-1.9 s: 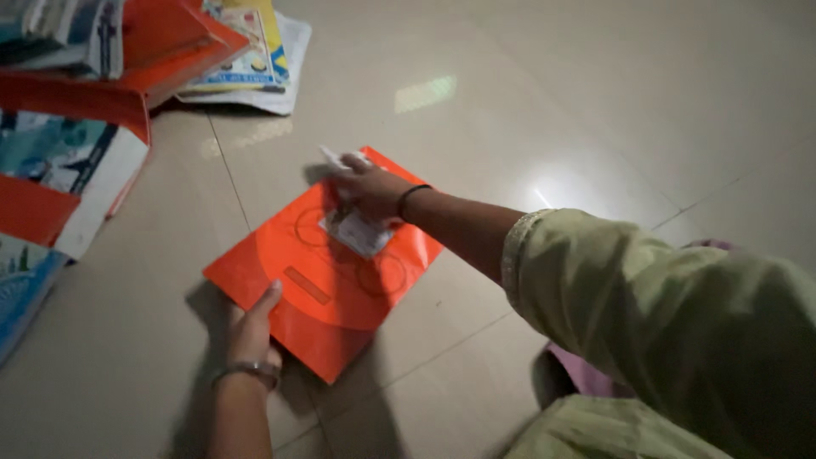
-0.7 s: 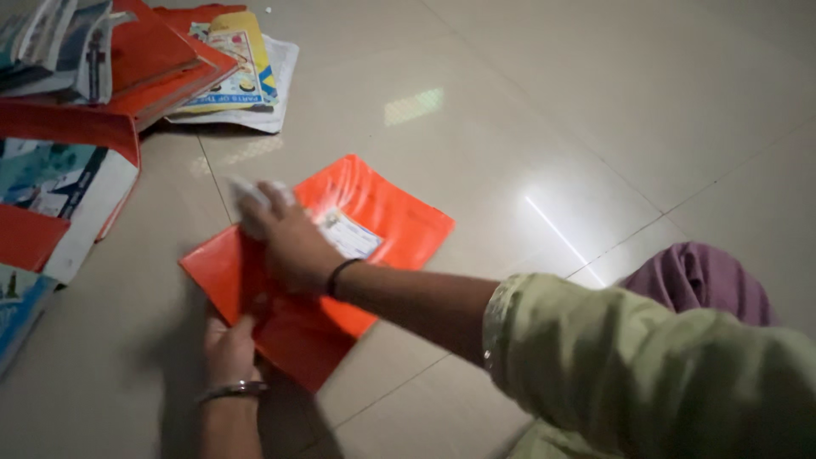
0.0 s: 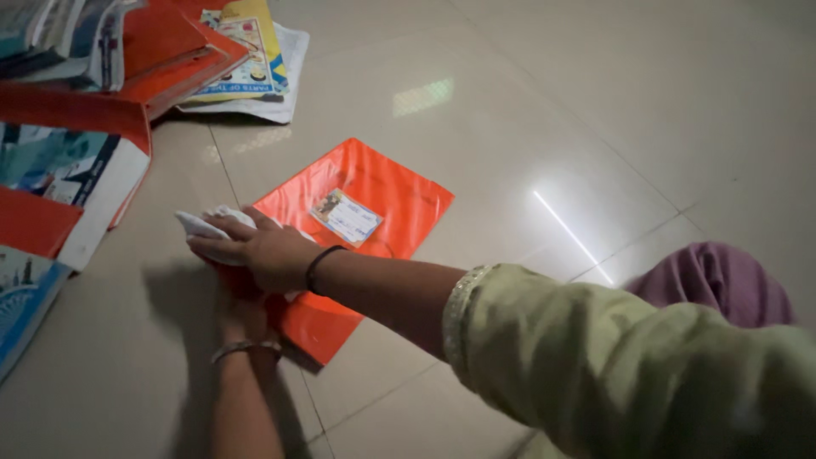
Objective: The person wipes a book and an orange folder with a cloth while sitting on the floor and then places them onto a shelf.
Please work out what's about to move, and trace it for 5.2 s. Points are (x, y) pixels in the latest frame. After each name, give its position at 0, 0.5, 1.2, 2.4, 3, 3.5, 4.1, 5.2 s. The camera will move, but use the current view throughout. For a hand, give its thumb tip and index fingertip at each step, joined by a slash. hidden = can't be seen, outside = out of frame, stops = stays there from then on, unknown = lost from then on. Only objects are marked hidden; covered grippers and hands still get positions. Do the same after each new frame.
orange-covered notebook: (329, 247) (332, 243) (316, 240) (326, 236) (323, 224) (319, 224) (317, 232) (339, 239)
white cloth: (227, 224) (293, 256) (385, 225) (318, 169) (259, 235) (335, 278) (404, 153) (401, 162)
left hand: (257, 274)/(229, 248) (225, 278)/(235, 257) (247, 261)/(208, 245) (262, 271)/(223, 280) (235, 257)/(235, 247) (253, 244)/(216, 251) (241, 255)/(211, 253) (240, 243)/(235, 244)
right hand: (262, 272)/(193, 243) (295, 297)/(255, 273) (364, 261)/(344, 237) (302, 196)/(272, 163) (255, 269)/(216, 251) (325, 327)/(293, 302) (379, 172)/(372, 155) (383, 185)/(380, 157)

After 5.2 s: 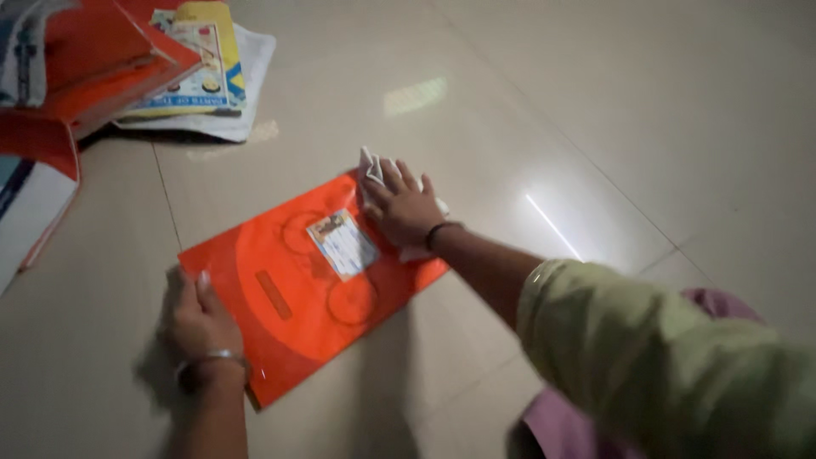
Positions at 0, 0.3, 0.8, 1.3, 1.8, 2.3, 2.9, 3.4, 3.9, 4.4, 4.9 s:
white cloth: (389, 185) (265, 242) (360, 243) (332, 185) (267, 281) (276, 278) (344, 180) (423, 219) (277, 278) (408, 185) (301, 298)
left hand: (204, 277)/(199, 277) (216, 280)/(213, 281) (199, 265)/(192, 265) (204, 281)/(193, 279) (187, 268)/(211, 280) (203, 268)/(221, 287) (203, 276)/(185, 276) (201, 275)/(196, 277) (219, 273)/(212, 275) (210, 273)/(209, 276) (207, 270)/(195, 271)
right hand: (368, 210)/(366, 180) (248, 279)/(236, 245) (334, 275)/(316, 240) (298, 216)/(297, 172) (250, 333)/(232, 294) (259, 326)/(237, 288) (315, 222)/(313, 175) (393, 243)/(403, 218) (255, 326)/(245, 282) (384, 208)/(385, 181) (275, 371)/(277, 309)

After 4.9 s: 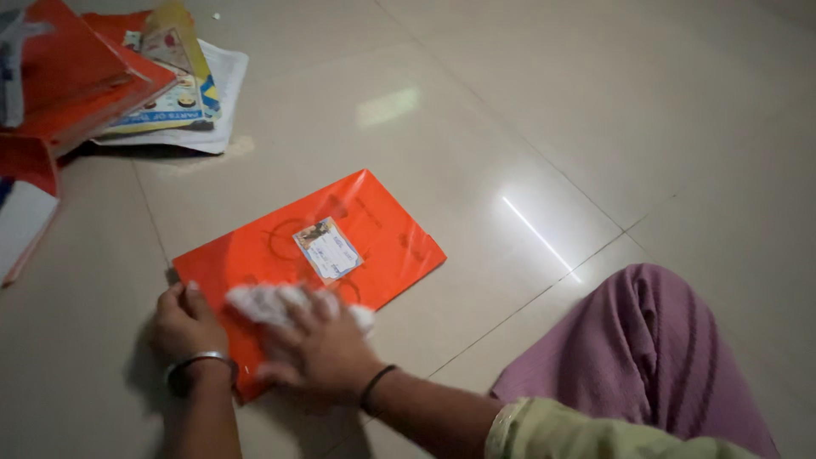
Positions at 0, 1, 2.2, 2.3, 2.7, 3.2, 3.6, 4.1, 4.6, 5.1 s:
orange-covered notebook: (306, 273) (239, 250) (267, 291) (265, 300) (309, 230) (280, 255) (227, 273) (197, 290) (198, 251) (188, 243)
white cloth: (287, 306) (187, 203) (397, 130) (448, 167) outside (73, 118) (308, 93) (188, 137) (295, 123) (97, 136)
left hand: (194, 287)/(183, 289) (213, 243)/(142, 205) (88, 320)/(81, 315) (89, 327)/(73, 310) (211, 219)/(214, 196) (219, 208)/(196, 185) (139, 264)/(118, 228) (106, 304)/(63, 264) (34, 210)/outside (100, 193)/(72, 159)
right hand: (265, 377)/(264, 317) (185, 211)/(127, 211) (397, 155)/(356, 99) (398, 162)/(376, 141) (293, 106)/(284, 89) (147, 208)/(1, 121) (304, 129)/(274, 67) (177, 191)/(85, 94) (205, 91)/(157, 53) (128, 192)/outside

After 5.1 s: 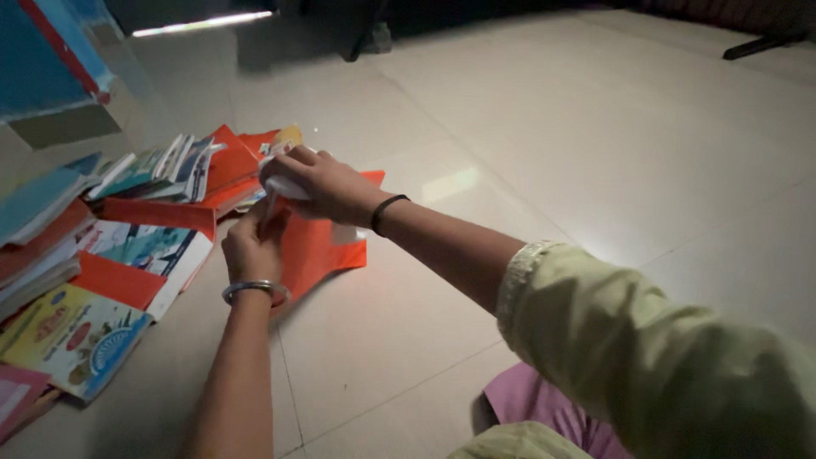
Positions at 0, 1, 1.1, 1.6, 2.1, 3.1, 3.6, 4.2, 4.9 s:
orange-covered notebook: (312, 242) (326, 302) (329, 304) (348, 311) (358, 308) (353, 297) (361, 297) (361, 298) (357, 303)
white cloth: (291, 189) (383, 217) (386, 222) (349, 294) (369, 272) (382, 262) (312, 298) (303, 297) (387, 241)
left hand: (281, 216)/(271, 201) (259, 297)/(250, 283) (263, 300)/(255, 285) (249, 322)/(272, 306) (286, 335)/(269, 323) (299, 322)/(287, 307) (285, 329)/(299, 316) (283, 327)/(300, 313) (299, 319)/(287, 307)
right hand: (296, 212)/(265, 175) (369, 216)/(360, 200) (372, 219)/(364, 206) (324, 319)/(309, 298) (355, 272)/(352, 248) (366, 269)/(363, 244) (301, 321)/(295, 297) (292, 324)/(279, 305) (369, 251)/(368, 228)

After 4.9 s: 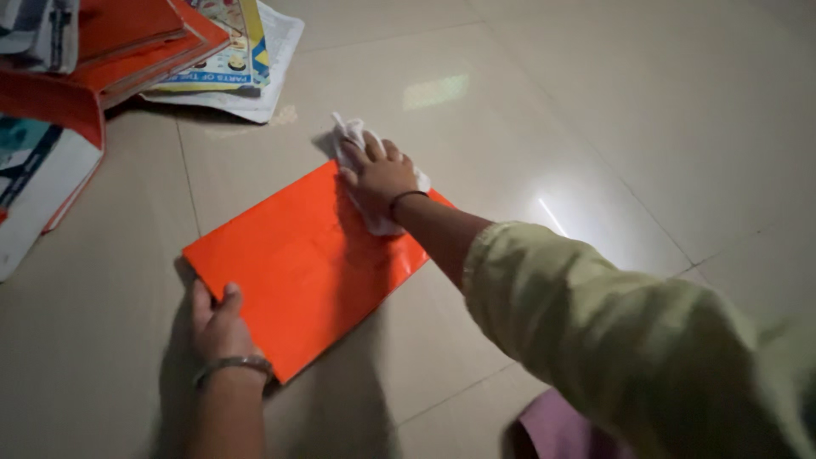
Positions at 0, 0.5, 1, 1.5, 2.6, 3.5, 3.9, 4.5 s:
orange-covered notebook: (325, 255) (335, 232) (342, 245) (332, 247) (342, 251) (348, 260) (345, 257) (347, 249)
white cloth: (372, 166) (381, 229) (280, 251) (376, 178) (362, 170) (333, 200) (432, 207) (461, 213)
left hand: (233, 278)/(214, 256) (247, 264)/(229, 246) (242, 279)/(227, 255) (237, 273)/(215, 254) (250, 279)/(216, 257) (235, 275)/(219, 260) (232, 276)/(217, 261) (232, 279)/(232, 282)
right hand: (345, 178)/(345, 143) (352, 258)/(355, 221) (258, 292)/(245, 255) (346, 184)/(346, 153) (330, 183)/(330, 157) (300, 218)/(298, 183) (392, 213)/(411, 180) (435, 182)/(436, 173)

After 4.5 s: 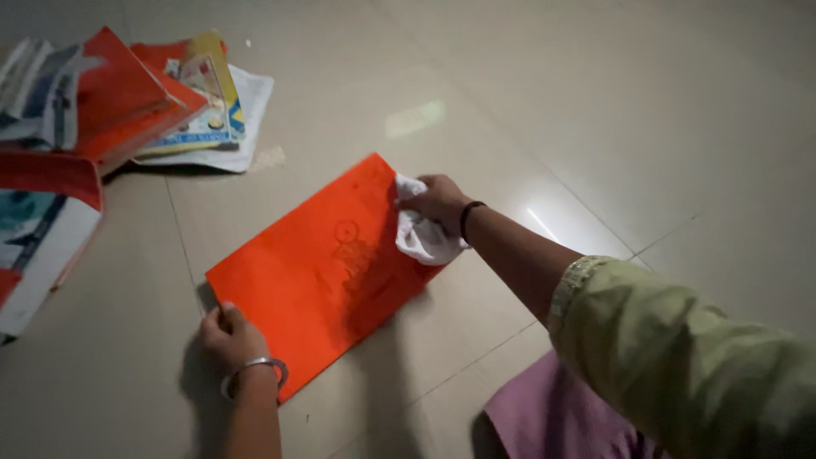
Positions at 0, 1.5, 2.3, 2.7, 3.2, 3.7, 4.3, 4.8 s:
orange-covered notebook: (326, 270) (315, 211) (283, 218) (292, 183) (294, 214) (263, 251) (255, 264) (262, 221)
white cloth: (421, 229) (401, 136) (388, 148) (389, 120) (272, 152) (345, 201) (406, 205) (274, 70)
left hand: (228, 305)/(228, 309) (276, 197)/(268, 185) (227, 212)/(207, 195) (185, 197)/(159, 180) (234, 173)/(201, 163) (177, 249)/(151, 242) (175, 250)/(158, 242) (249, 191)/(199, 196)
right hand: (395, 206)/(397, 199) (374, 137)/(355, 92) (352, 127)/(339, 87) (331, 70)/(314, 43) (214, 162)/(181, 103) (294, 186)/(264, 171) (365, 172)/(357, 157) (220, 140)/(175, 119)

